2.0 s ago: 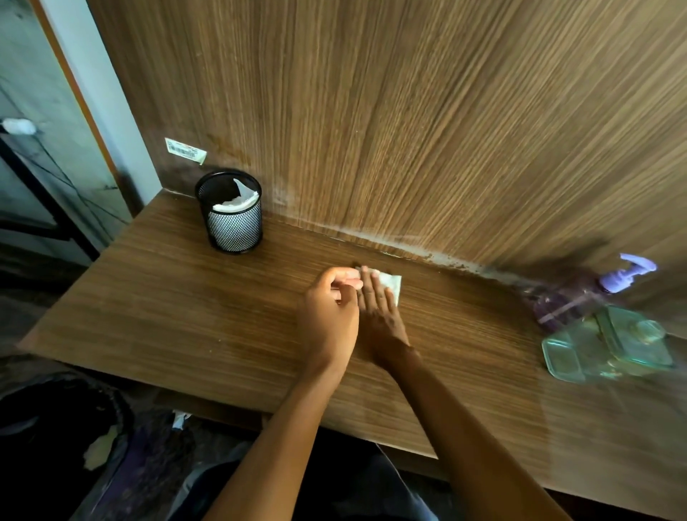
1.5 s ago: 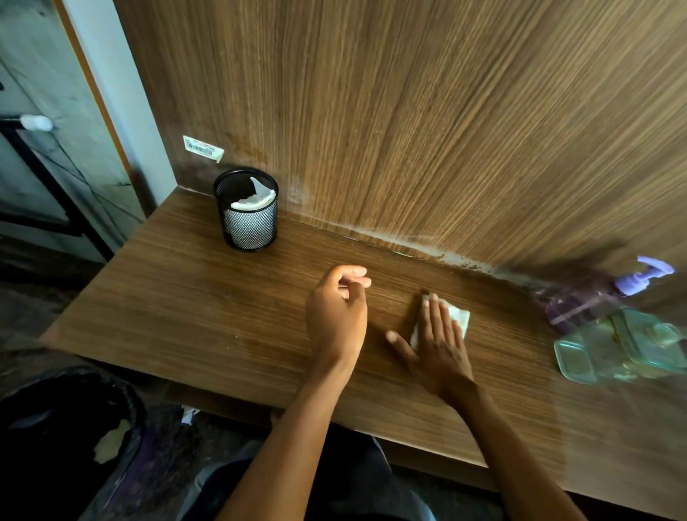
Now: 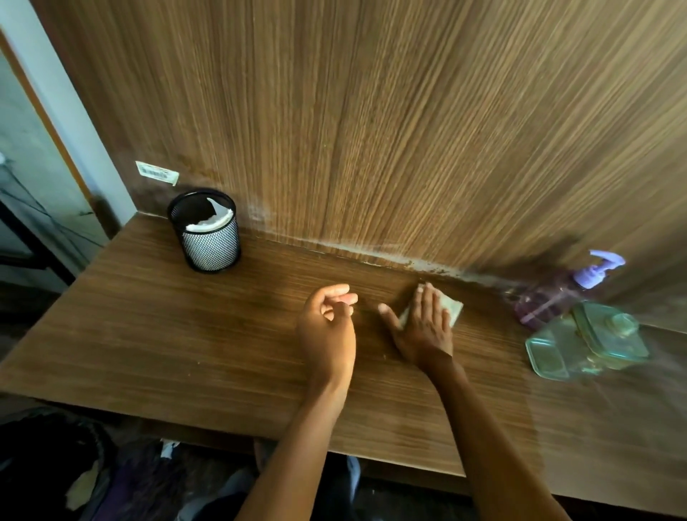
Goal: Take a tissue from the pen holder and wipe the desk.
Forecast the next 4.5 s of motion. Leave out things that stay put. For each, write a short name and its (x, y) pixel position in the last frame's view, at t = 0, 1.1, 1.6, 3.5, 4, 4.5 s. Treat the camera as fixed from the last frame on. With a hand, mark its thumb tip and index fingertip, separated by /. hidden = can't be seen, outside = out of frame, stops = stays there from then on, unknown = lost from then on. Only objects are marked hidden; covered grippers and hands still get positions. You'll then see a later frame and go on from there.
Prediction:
white folded tissue: (434, 309) (383, 344) (384, 341) hidden hidden (364, 381)
left hand: (337, 298)/(348, 284) (300, 295)/(297, 267) (303, 295)/(305, 272) (328, 280)/(342, 274) (320, 276)/(331, 276) (333, 280)/(341, 278)
right hand: (381, 306)/(421, 284) (445, 332)/(435, 318) (339, 356)/(371, 316) unknown

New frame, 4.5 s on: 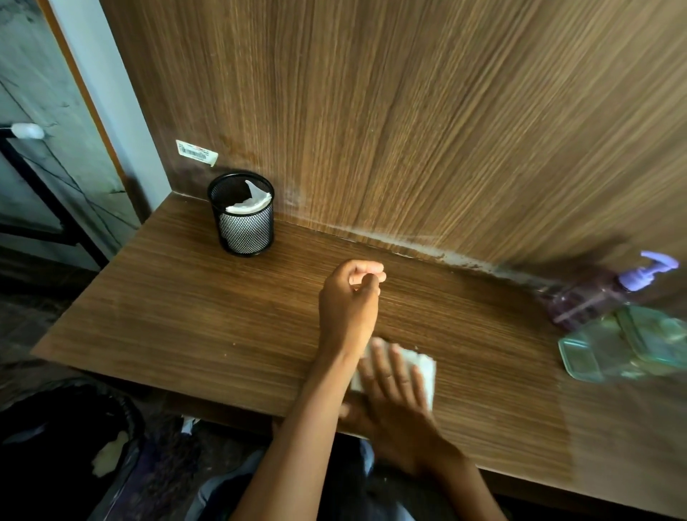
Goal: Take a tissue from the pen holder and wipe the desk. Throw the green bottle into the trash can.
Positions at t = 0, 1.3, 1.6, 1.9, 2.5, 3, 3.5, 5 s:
white folded tissue: (397, 373) hidden (337, 329) (495, 373) (372, 371) (232, 361) (99, 403) hidden
left hand: (375, 269)/(386, 268) (315, 252)/(333, 240) (312, 264)/(327, 255) (340, 296)/(359, 295) (256, 342)/(271, 344) (204, 372)/(210, 329) (62, 441)/(78, 405) (545, 373)/(547, 371)

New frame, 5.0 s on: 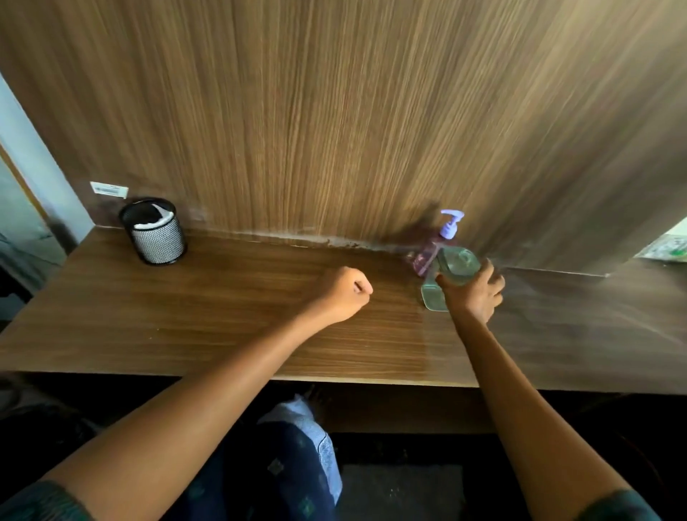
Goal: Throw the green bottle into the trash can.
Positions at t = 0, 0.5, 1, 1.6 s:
translucent green bottle: (449, 277) (389, 272) (144, 309) outside
left hand: (367, 293)/(373, 294) (339, 283)/(351, 251) (123, 348)/(135, 261) outside
right hand: (435, 277)/(482, 264) (377, 281)/(409, 249) (127, 355)/(140, 259) (18, 407)/(5, 340)

